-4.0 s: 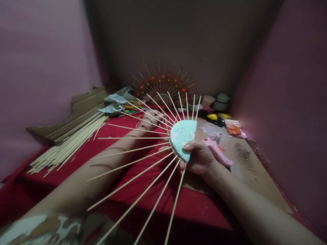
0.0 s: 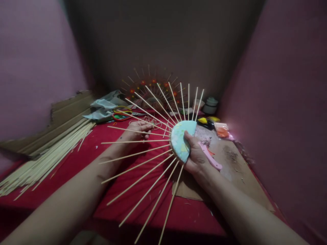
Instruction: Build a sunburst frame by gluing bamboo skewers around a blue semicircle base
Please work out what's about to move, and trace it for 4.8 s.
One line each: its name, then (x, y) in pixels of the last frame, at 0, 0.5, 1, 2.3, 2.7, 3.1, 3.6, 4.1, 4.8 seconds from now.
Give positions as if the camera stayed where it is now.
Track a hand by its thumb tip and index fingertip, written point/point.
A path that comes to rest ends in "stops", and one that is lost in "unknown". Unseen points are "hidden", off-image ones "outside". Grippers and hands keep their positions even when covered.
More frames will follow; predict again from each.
blue semicircle base with bamboo skewers: (182, 139) (179, 142) (179, 148) (178, 149) (179, 149) (169, 148) (158, 152) (155, 154) (155, 153)
thin tan twine: (152, 123) (148, 124) (143, 125) (147, 123) stops
right hand: (182, 131)/(179, 132) (175, 141)/(177, 135) (176, 141)/(175, 138) (177, 144)/(175, 138) (177, 143)/(175, 139) (168, 144)/(167, 143) (161, 133)/(159, 134) (150, 124)/(148, 126) (151, 126)/(151, 127)

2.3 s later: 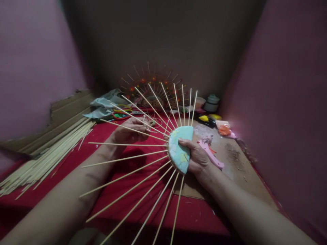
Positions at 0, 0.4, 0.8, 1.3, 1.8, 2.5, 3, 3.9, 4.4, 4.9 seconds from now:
blue semicircle base with bamboo skewers: (179, 147) (180, 147) (170, 146) (159, 150) stops
left hand: (148, 129)/(148, 130) (150, 127)/(148, 126) (153, 124)/(153, 121) (150, 122)/(150, 121) (148, 122)/(147, 120) (150, 123)/(149, 123) (149, 123)/(149, 122) stops
right hand: (178, 142)/(176, 137) (178, 141)/(176, 137) (169, 142)/(168, 142) (162, 131)/(159, 132) (150, 122)/(148, 124) (151, 125)/(152, 126) (153, 123)/(151, 123) (148, 154)/(149, 158) outside/(117, 238) (154, 124)/(152, 124)

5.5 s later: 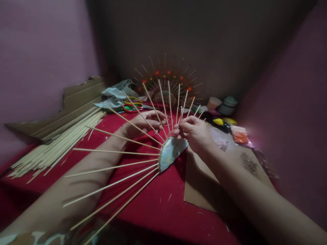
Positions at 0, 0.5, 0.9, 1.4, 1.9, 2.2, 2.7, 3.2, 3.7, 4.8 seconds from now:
thin tan twine: (161, 122) (153, 119) stops
left hand: (160, 126)/(165, 118) (170, 137)/(173, 132) (172, 136)/(172, 131) (169, 138)/(173, 135) (170, 138)/(175, 135) (171, 138)/(175, 136) (170, 137)/(171, 128) (170, 137)/(175, 129) (171, 139)/(177, 132) (170, 140)/(178, 134)
right hand: (178, 126)/(184, 124) (183, 129)/(186, 127) (180, 123)/(182, 123) (171, 122)/(168, 119) (168, 119)/(170, 125) (164, 122)/(174, 124) (178, 137)/(186, 140) (185, 130)/(185, 132) (179, 125)/(179, 125) (182, 132)/(179, 122)

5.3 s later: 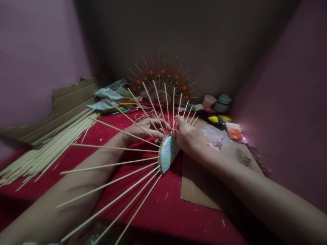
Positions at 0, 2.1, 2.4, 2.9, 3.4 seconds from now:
blue semicircle base with bamboo skewers: (169, 153) (147, 141) (151, 138) stops
left hand: (165, 138)/(170, 130) (133, 128)/(139, 117) (165, 140)/(168, 121) (156, 135)/(158, 127) (161, 140)/(157, 132)
right hand: (179, 130)/(173, 120) (161, 130)/(163, 135) (163, 135)/(160, 137) (163, 139)/(159, 137) (162, 139)/(159, 137)

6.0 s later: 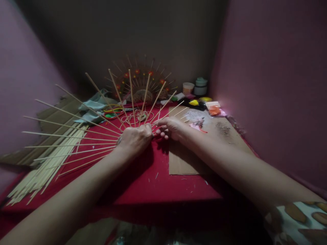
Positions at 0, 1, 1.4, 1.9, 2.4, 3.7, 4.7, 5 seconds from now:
right hand: (156, 125)/(154, 125) (164, 125)/(163, 123) (159, 126)/(154, 119) (155, 129)/(149, 124) (156, 121)/(153, 122) (154, 138)/(152, 142) (161, 132)/(158, 134) (160, 136)/(158, 134)

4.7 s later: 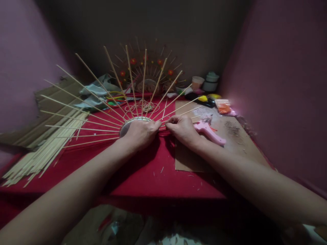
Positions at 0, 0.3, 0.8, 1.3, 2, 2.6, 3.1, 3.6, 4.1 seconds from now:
blue semicircle base with bamboo skewers: (138, 128) (138, 128) (136, 124) (140, 114) (157, 106) (157, 107) (157, 107) (160, 106) (162, 108)
left hand: (153, 127)/(154, 129) (154, 128)/(153, 129) (151, 118)/(149, 120) (157, 103)/(159, 107) (172, 104)/(167, 106) (171, 101)/(168, 103) (174, 103)/(169, 105) (176, 101)/(172, 104) (179, 103)/(176, 103)
right hand: (167, 125)/(165, 127) (166, 130)/(164, 127) (152, 127)/(153, 119) (159, 111)/(160, 104) (170, 112)/(176, 102) (172, 110)/(179, 101) (174, 107)/(180, 99) (174, 105)/(179, 103) (177, 107)/(181, 104)

